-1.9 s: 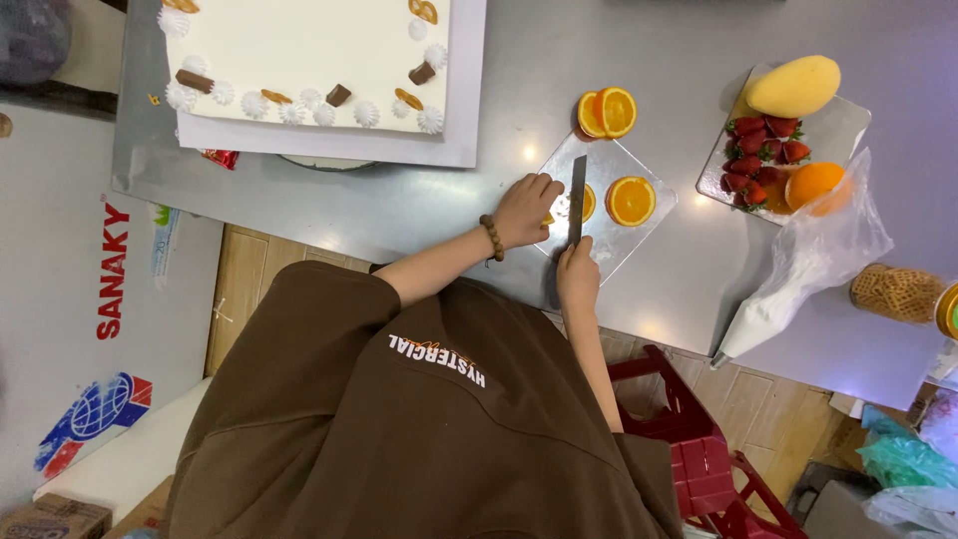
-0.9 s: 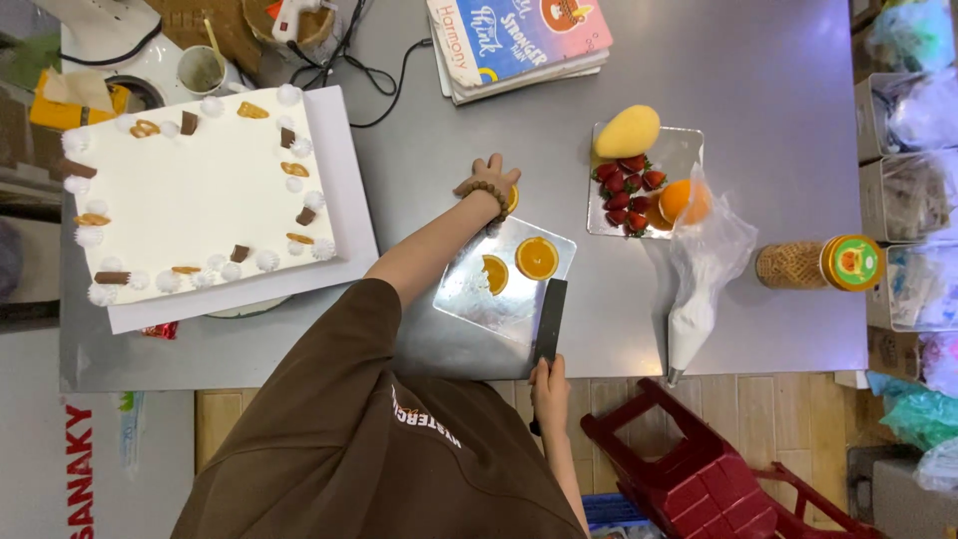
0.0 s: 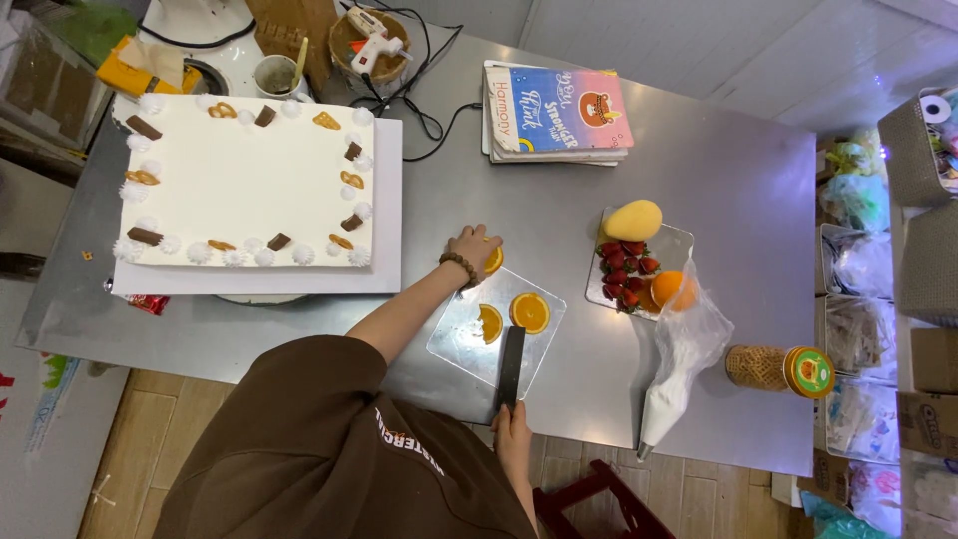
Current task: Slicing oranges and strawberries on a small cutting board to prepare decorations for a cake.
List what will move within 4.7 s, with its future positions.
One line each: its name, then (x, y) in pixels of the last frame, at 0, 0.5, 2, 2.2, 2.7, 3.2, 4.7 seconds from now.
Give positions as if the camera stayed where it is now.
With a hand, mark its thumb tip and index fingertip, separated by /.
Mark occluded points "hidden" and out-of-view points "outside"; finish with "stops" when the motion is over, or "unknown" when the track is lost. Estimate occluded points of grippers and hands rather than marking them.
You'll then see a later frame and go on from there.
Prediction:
black-handled knife: (509, 377) (552, 406) (518, 366) (513, 357) (509, 346) (506, 341) (526, 377)
stack of orange slices: (489, 259) (696, 234) (679, 240) stops
small cut orange slice: (489, 322) (489, 322) (492, 334) (500, 328) (504, 329) (502, 325) (494, 287)
thick round orange piece: (528, 311) (528, 311) (528, 311) (528, 311) (528, 311) (528, 311) (476, 324)
left hand: (489, 272)/(499, 245) (674, 248)/(705, 214) (498, 352)/(483, 309) (487, 345)/(493, 315) (496, 338)/(501, 315) (496, 336)/(501, 315) (467, 345)/(478, 304)
right hand: (505, 406)/(501, 410) (534, 430)/(529, 437) (512, 400)/(518, 387) (506, 391)/(515, 377) (503, 381)/(513, 369) (501, 375)/(509, 372) (520, 409)/(522, 411)

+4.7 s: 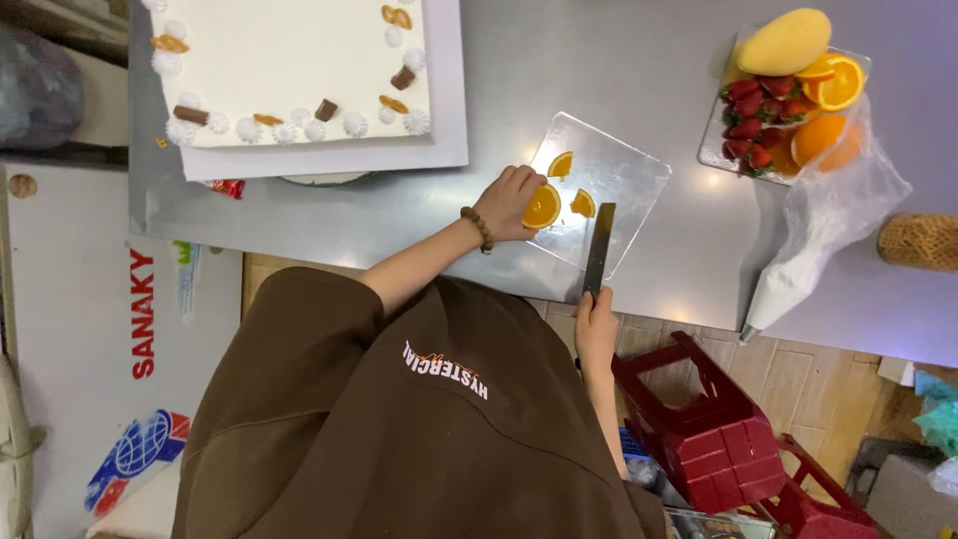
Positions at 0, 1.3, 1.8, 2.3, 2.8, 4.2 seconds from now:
black-handled knife: (596, 262) (547, 236) (541, 218) (543, 226) (579, 273) (574, 259)
thick round orange piece: (540, 205) (537, 204) (534, 201) (526, 193) (625, 146) (825, 80)
left hand: (531, 229)/(543, 183) (537, 238)/(527, 182) (538, 235)/(528, 178) (531, 217)/(527, 176) (634, 172)/(631, 115) (524, 220)/(525, 203)
right hand: (588, 295)/(590, 296) (548, 272)/(556, 271) (545, 261)/(553, 257) (545, 265)/(554, 258) (573, 308)/(575, 308) (564, 294)/(572, 284)

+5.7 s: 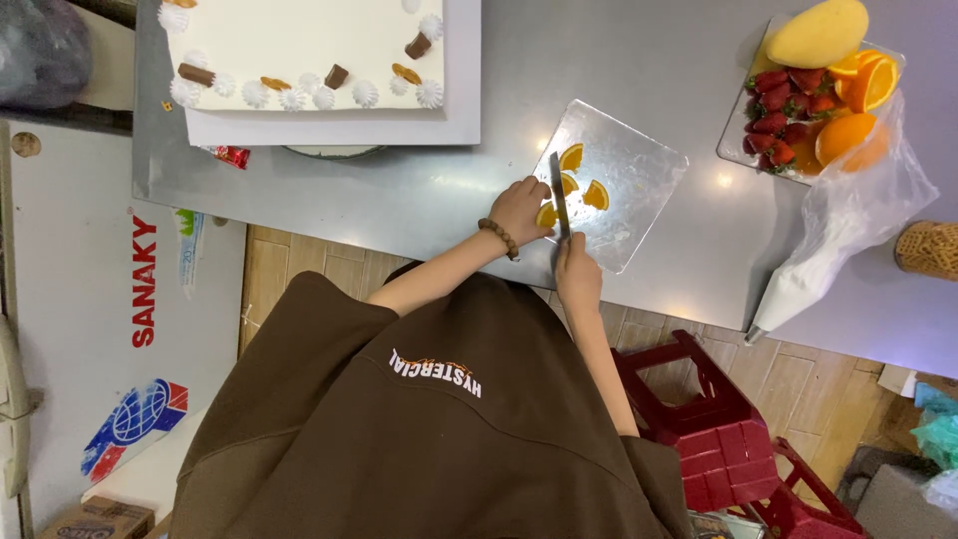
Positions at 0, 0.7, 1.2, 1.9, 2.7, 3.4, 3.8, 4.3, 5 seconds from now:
black-handled knife: (561, 207) (627, 270) (656, 252) (657, 196) stops
small cut orange slice: (570, 156) (570, 156) (650, 168) (488, 201) (668, 160) hidden hidden hidden hidden
orange quarter wedge: (596, 195) (596, 195) (596, 195) (596, 195) (596, 195) (621, 192) (624, 197) (660, 220) (923, 171)
cut orange wedge: (546, 216) (612, 146) (612, 145) (612, 143) (612, 143) (612, 143) (612, 143) (612, 143) (610, 160)
orange quarter wedge: (569, 184) (569, 184) (569, 184) (569, 184) (569, 184) (599, 189) (591, 210) (563, 220) (618, 182)
left hand: (550, 233)/(546, 199) (596, 190)/(610, 144) (621, 168)/(628, 160) (563, 196)/(578, 174) (555, 246)/(569, 204) (606, 194)/(610, 164) (601, 215)/(605, 184) (568, 218)/(571, 205) (608, 176)/(615, 145)
right hand: (564, 243)/(572, 240) (616, 301)/(618, 300) (636, 286)/(663, 273) (590, 208)/(607, 191) (661, 200)/(670, 193) (629, 186)/(643, 173) (623, 195)/(642, 186) (659, 224)/(661, 226) (924, 182)/(947, 178)

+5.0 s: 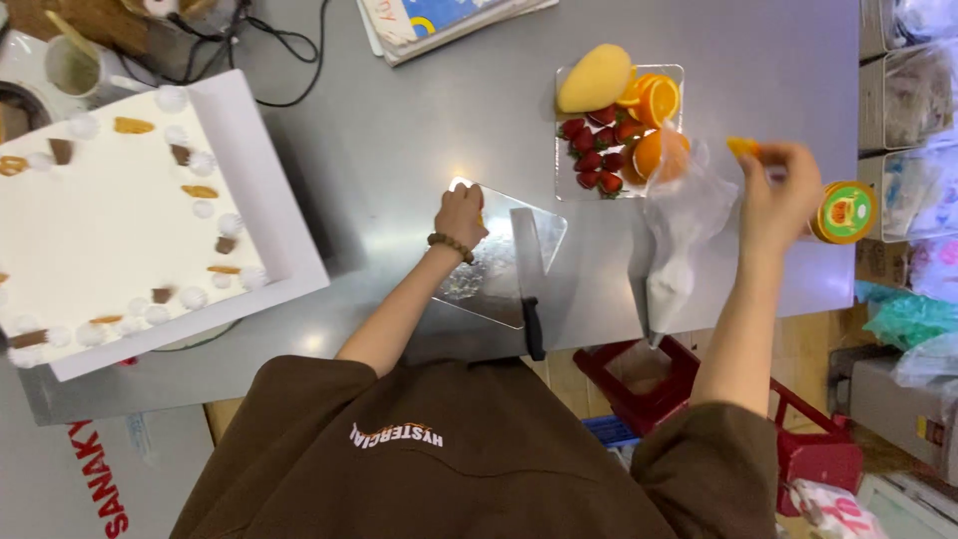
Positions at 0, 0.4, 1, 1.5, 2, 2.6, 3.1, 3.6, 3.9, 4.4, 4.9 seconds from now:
black-handled knife: (528, 274) (528, 274) (528, 274) (528, 274) (563, 260) (523, 358) (438, 464) (463, 367) (449, 352) (455, 370) (451, 308)
cut orange wedge: (481, 217) (544, 179) hidden hidden hidden hidden hidden hidden hidden hidden hidden
orange quarter wedge: (508, 221) (533, 186) hidden hidden hidden hidden hidden hidden hidden hidden hidden
large orange: (660, 156) (660, 156) (660, 156) (698, 149) (591, 196) (448, 329) (448, 355) (462, 290) (461, 291) (461, 286) (463, 283)
left hand: (487, 230)/(479, 203) (562, 195)/(545, 164) (701, 96)/(715, 56) (678, 157)/(720, 138) (566, 221)/(593, 130) (411, 338)/(460, 283) (422, 358)/(454, 297) (483, 310)/(460, 257) (473, 290)/(457, 268) (473, 278)/(459, 265) (471, 282)/(461, 266)
right hand: (746, 160)/(762, 153) (714, 83)/(712, 68) (771, 272)/(770, 266) (564, 328)/(592, 265) (558, 303)/(582, 262) (532, 361)/(537, 336) (485, 426)/(498, 398) (498, 353)/(505, 333) (483, 340)/(489, 323) (485, 363)/(490, 345) (478, 312)/(483, 307)

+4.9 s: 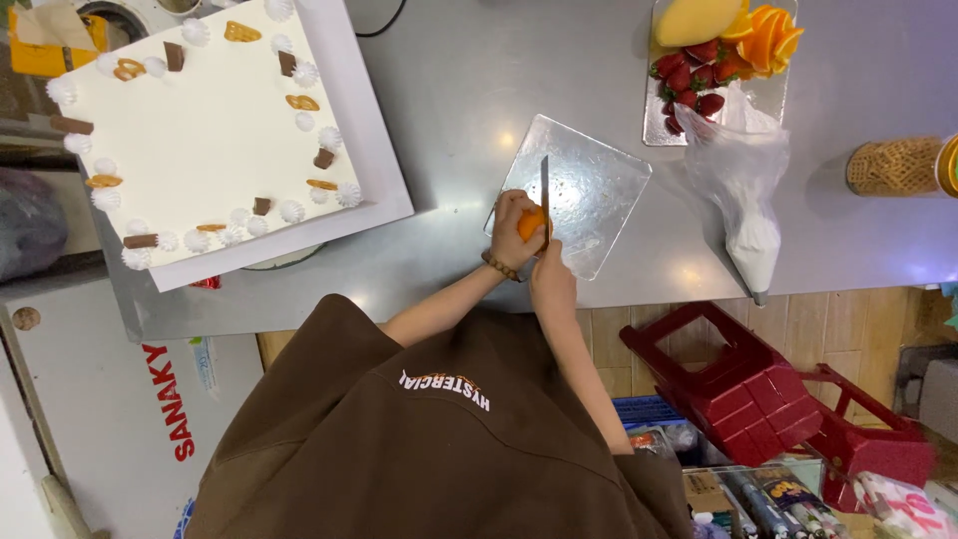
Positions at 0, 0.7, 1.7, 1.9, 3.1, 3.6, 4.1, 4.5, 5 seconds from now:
black-handled knife: (546, 214) (539, 237) (600, 252) (613, 253) (599, 232) (596, 242) stops
large orange: (531, 225) (518, 219) (501, 221) (502, 221) (507, 233) (573, 374) outside (514, 292) (561, 331)
orange end slice: hidden (566, 219) (624, 217) (638, 220) (637, 226) (637, 226) (656, 225) (638, 217) (661, 306)
left hand: (539, 225)/(532, 207) (522, 212)/(516, 197) (497, 224)/(492, 196) (492, 219)/(494, 195) (488, 206)/(524, 207) (514, 358)/(596, 301) outside/(670, 508) (478, 276)/(521, 240) (497, 332)/(579, 265)
right hand: (542, 255)/(547, 252) (541, 272)/(547, 271) (595, 278)/(600, 281) (608, 278)/(611, 281) (593, 258)/(618, 230) (624, 248)/(675, 237) (629, 238)/(701, 221) (616, 217)/(686, 187) (622, 295)/(710, 289)

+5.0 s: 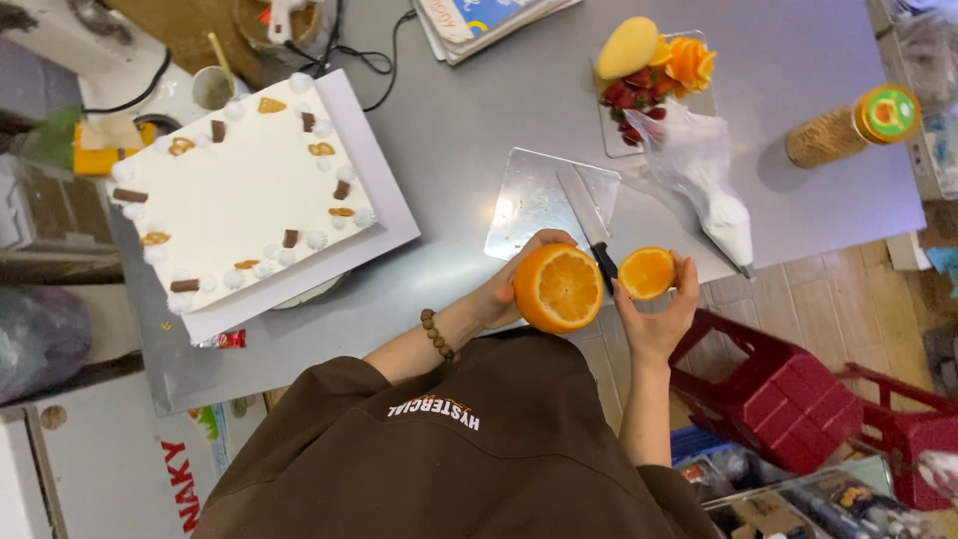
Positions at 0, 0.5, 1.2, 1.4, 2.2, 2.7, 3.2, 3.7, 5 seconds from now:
black-handled knife: (590, 222) (590, 222) (590, 222) (590, 222) (590, 222) (590, 222) (590, 222) (590, 222) (619, 131)
large orange: (558, 287) (731, 434) outside outside outside outside hidden hidden hidden
orange end slice: (647, 273) (807, 478) outside outside outside hidden hidden hidden hidden
piping bag of white cream: (709, 192) (709, 192) (709, 192) (709, 192) (709, 192) (709, 192) (709, 192) (680, 162) (734, 111)
left hand: (503, 292)/(570, 241) (653, 461)/(743, 392) outside outside outside outside (519, 286)/(506, 238) (484, 270)/(468, 229) (604, 91)/(626, 67)
right hand: (615, 281)/(690, 261) (738, 446)/(846, 498) outside outside outside outside (678, 399)/(696, 392) (665, 202)/(708, 180) (605, 233)/(625, 191)

